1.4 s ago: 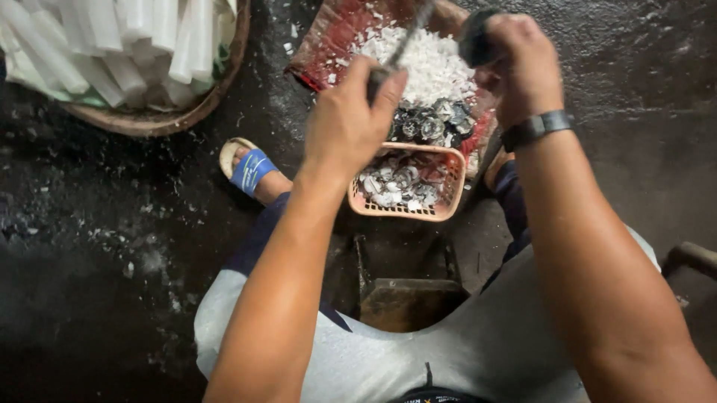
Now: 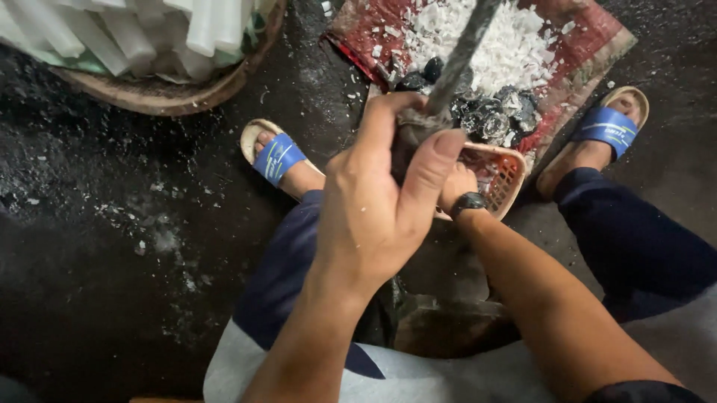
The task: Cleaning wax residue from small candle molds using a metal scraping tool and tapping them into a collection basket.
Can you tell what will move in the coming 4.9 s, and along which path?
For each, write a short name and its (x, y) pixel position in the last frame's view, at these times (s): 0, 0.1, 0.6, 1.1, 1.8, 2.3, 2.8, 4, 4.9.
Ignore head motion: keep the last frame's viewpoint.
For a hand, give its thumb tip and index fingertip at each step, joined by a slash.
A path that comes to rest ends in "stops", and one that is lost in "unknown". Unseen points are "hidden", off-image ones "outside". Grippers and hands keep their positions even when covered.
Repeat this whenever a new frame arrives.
long metal scraping knife: (454, 73) (459, 86) (615, 223) (648, 123) (581, 79) (644, 114) (644, 105) (593, 83) (701, 138)
small dark round candle mold: hidden hidden hidden (568, 105) (596, 105) (652, 104) (617, 111) (674, 92) outside
left hand: (452, 142)/(425, 112) (459, 157)/(431, 117) (617, 319)/(547, 203) (560, 219)/(506, 164) (520, 163)/(475, 146) (582, 191)/(529, 158) (560, 176)/(517, 146) (551, 165)/(500, 140) (625, 222)/(572, 182)
right hand: (437, 182)/(441, 172) (440, 185)/(446, 178) (477, 184)/(465, 181) (577, 131)/(601, 102) (606, 124)/(604, 83) (623, 126)/(656, 72) (606, 126)/(608, 111) (675, 113)/(697, 55) outside

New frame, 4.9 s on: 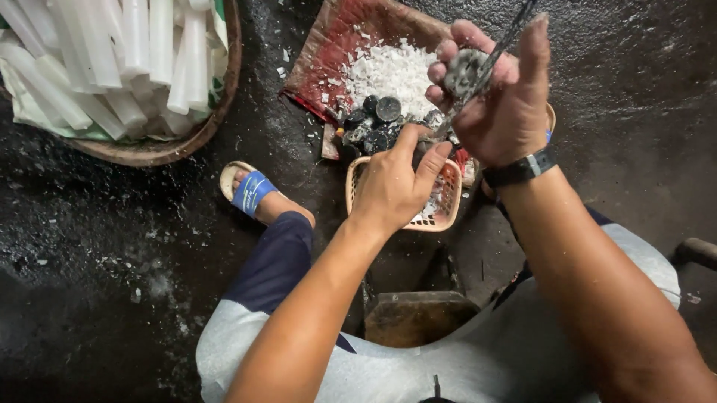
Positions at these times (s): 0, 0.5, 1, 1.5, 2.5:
long metal scraping knife: (476, 87) (460, 85) (448, 81) (449, 76) (454, 65)
small dark round candle mold: (466, 73) (461, 75) (464, 74) (462, 71) (484, 62)
left hand: (444, 148)/(428, 138) (434, 131)/(410, 120) (426, 118)/(406, 113) (427, 102)/(428, 128) (442, 99)/(424, 115)
right hand: (538, 27)/(459, 33) (532, 26)/(479, 56) (497, 33)/(456, 45) (473, 41)/(456, 40) (488, 35)/(461, 35)

